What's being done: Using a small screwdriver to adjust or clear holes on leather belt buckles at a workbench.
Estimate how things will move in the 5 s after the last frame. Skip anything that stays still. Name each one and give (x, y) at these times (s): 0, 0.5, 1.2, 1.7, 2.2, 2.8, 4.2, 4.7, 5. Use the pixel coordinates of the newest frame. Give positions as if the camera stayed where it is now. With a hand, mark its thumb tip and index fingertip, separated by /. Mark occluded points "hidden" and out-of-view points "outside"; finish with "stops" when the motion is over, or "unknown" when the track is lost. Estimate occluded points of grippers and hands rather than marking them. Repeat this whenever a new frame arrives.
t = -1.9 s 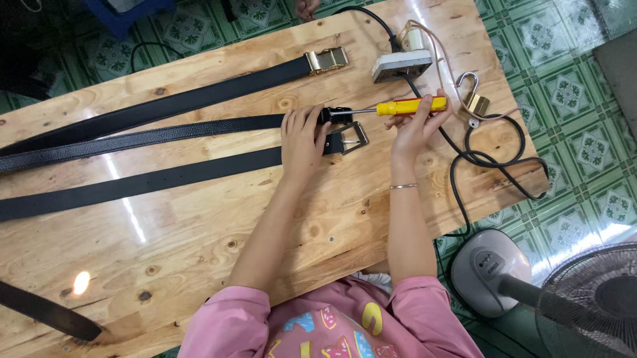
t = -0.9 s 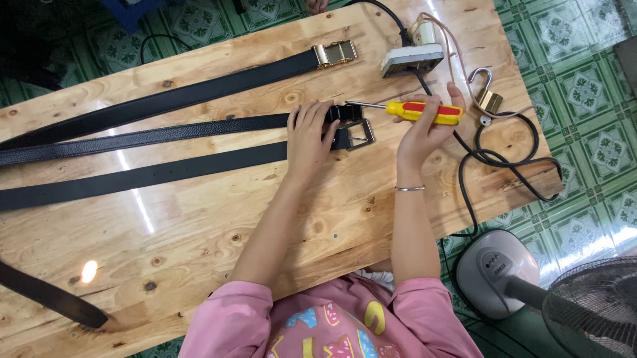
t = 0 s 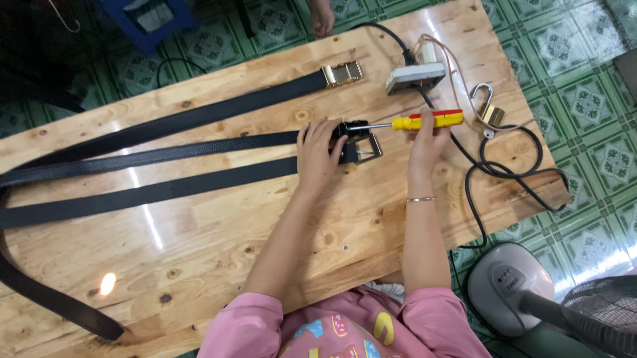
textured black belt with black buckle: (169, 154) (148, 156) (167, 152) (187, 149) (188, 151) (193, 155) stops
right hand: (425, 111)/(430, 110) (420, 115)/(417, 118) (401, 116)/(394, 120) (402, 116)/(395, 120) (403, 115)/(395, 120) (404, 112)/(392, 123) (411, 121)/(407, 120) (412, 119)/(407, 119) (424, 113)/(405, 120)

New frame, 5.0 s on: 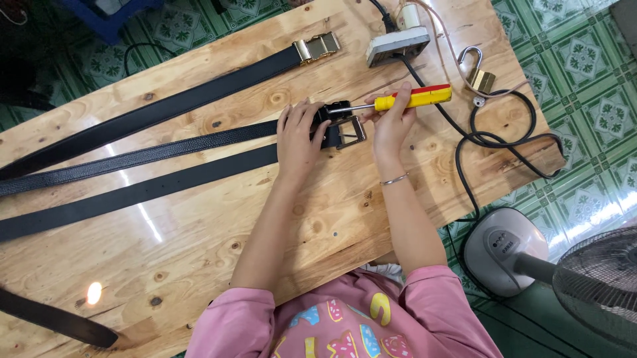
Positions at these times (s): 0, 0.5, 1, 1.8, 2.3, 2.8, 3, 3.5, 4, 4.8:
yellow and red screwdriver: (392, 101) (391, 101) (392, 101) (392, 102) (413, 100) (407, 106) (409, 110) (399, 112) (408, 119) (357, 103)
left hand: (330, 120)/(323, 104) (332, 121)/(324, 106) (333, 121)/(325, 105) (333, 122)/(325, 106) (331, 123)/(331, 110) (338, 114)/(315, 113) (332, 111)/(316, 111) (324, 112)/(321, 111) (324, 110)/(319, 122) (325, 109)/(318, 123)
right hand: (407, 85)/(388, 94) (411, 83)/(389, 92) (410, 83)/(389, 93) (412, 84)/(392, 94) (432, 84)/(411, 91) (399, 94)/(399, 97) (402, 96)/(399, 100) (387, 99)/(386, 104) (397, 101)/(393, 107) (335, 113)/(361, 112)

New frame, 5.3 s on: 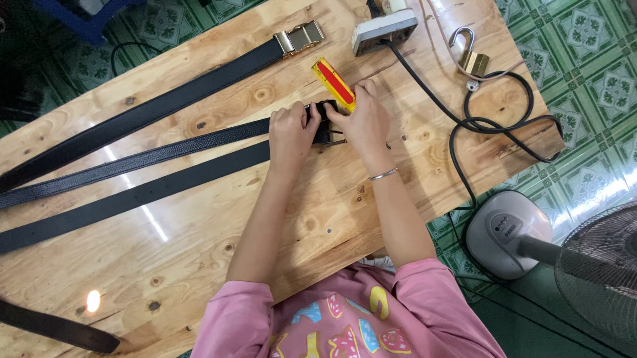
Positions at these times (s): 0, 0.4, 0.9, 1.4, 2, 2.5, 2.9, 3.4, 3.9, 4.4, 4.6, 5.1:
yellow and red screwdriver: (343, 94) (342, 95) (340, 98) (338, 97) (340, 98) (380, 84) (376, 86) (374, 87) stops
left hand: (313, 107)/(303, 126) (309, 106)/(302, 125) (313, 106)/(299, 118) (304, 107)/(297, 115) (301, 108)/(295, 100) (299, 111)/(302, 109) (312, 132)/(306, 108) (321, 135)/(315, 106) (316, 129)/(315, 105) (314, 130)/(315, 105) (316, 128)/(314, 104) (322, 128)/(314, 104)
right hand: (325, 108)/(350, 101) (323, 106)/(347, 102) (323, 109)/(346, 106) (322, 106)/(342, 107) (324, 107)/(343, 108) (357, 85)/(362, 98) (354, 89)/(360, 100) (352, 91)/(359, 100) (352, 90)/(358, 100) (354, 92)/(360, 101) stops

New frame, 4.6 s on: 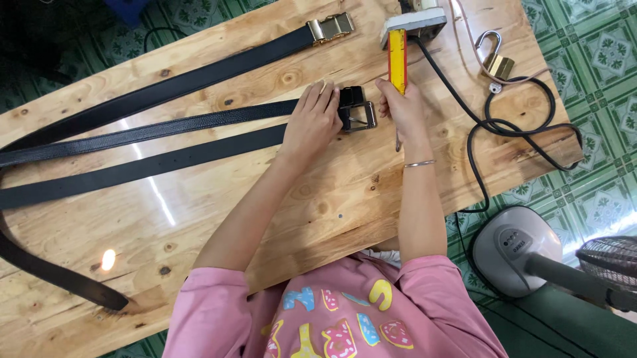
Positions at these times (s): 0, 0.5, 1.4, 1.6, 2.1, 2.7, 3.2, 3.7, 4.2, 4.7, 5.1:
yellow and red screwdriver: (399, 80) (398, 80) (399, 79) (401, 80) (403, 78) (399, 78) (399, 79) (398, 79) (416, 78) (398, 94) (411, 86)
textured black belt with black buckle: (174, 127) (174, 127) (174, 127) (174, 127) (174, 127) (174, 127) (174, 127) (178, 107) (170, 107) stops
left hand: (336, 112)/(338, 88) (343, 113)/(338, 88) (348, 117)/(340, 92) (343, 118)/(340, 92) (314, 120)/(313, 106) (318, 117)/(323, 114) (327, 120)/(322, 116) (327, 118)/(317, 79) (339, 139)/(334, 113) (341, 135)/(335, 112) (345, 136)/(336, 110)
right hand: (377, 80)/(383, 90) (377, 82)/(382, 92) (378, 84)/(383, 99) (379, 84)/(384, 100) (381, 81)/(386, 93) (378, 82)/(382, 92) (377, 82)/(382, 91) (376, 84)/(383, 92) (414, 62)/(396, 84) (378, 85)/(378, 103) (390, 77)/(384, 99)

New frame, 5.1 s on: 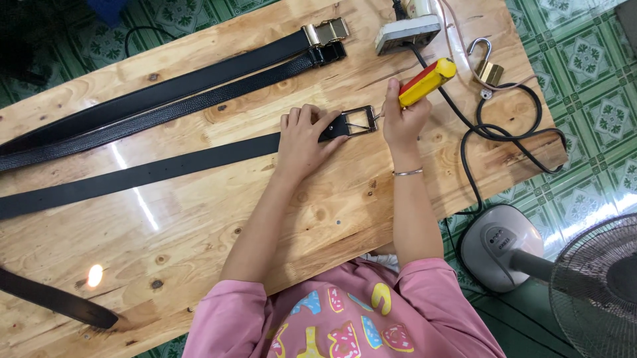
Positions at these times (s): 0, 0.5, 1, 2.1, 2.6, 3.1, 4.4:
yellow and red screwdriver: (413, 92) (407, 106) (420, 101) (418, 103) (402, 101) (374, 107) (358, 92)
left hand: (346, 140)/(337, 114) (344, 146)/(339, 120) (343, 142)/(338, 127) (346, 141)/(339, 128) (347, 302)/(356, 283) (329, 272)/(331, 261) unknown
right hand: (393, 82)/(386, 104) (391, 92)/(381, 100) (403, 88)/(390, 98) (400, 90)/(392, 100) (379, 92)/(365, 107) (351, 95)/(348, 107) (332, 99)/(352, 91)

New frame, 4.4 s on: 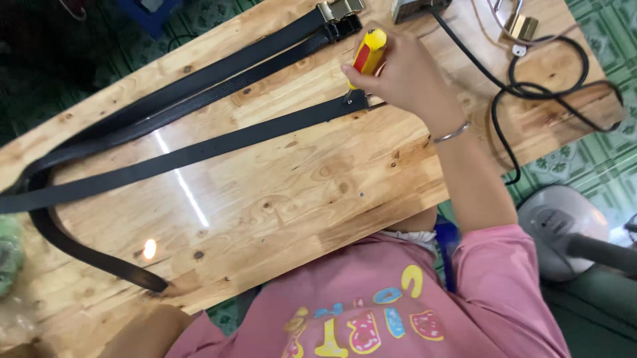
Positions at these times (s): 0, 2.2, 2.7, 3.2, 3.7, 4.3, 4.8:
yellow and red screwdriver: (366, 60) (361, 66) (368, 70) (351, 36) (360, 49) (356, 58) (361, 58)
black belt with pin buckle: (194, 153) (194, 153) (194, 153) (203, 134) (210, 131) stops
right hand: (341, 69)/(361, 59) (338, 73)/(352, 62) (347, 70)/(370, 62) (340, 54)/(345, 12) (361, 61)/(363, 2) (359, 61)/(341, 19) (369, 61)/(352, 34)

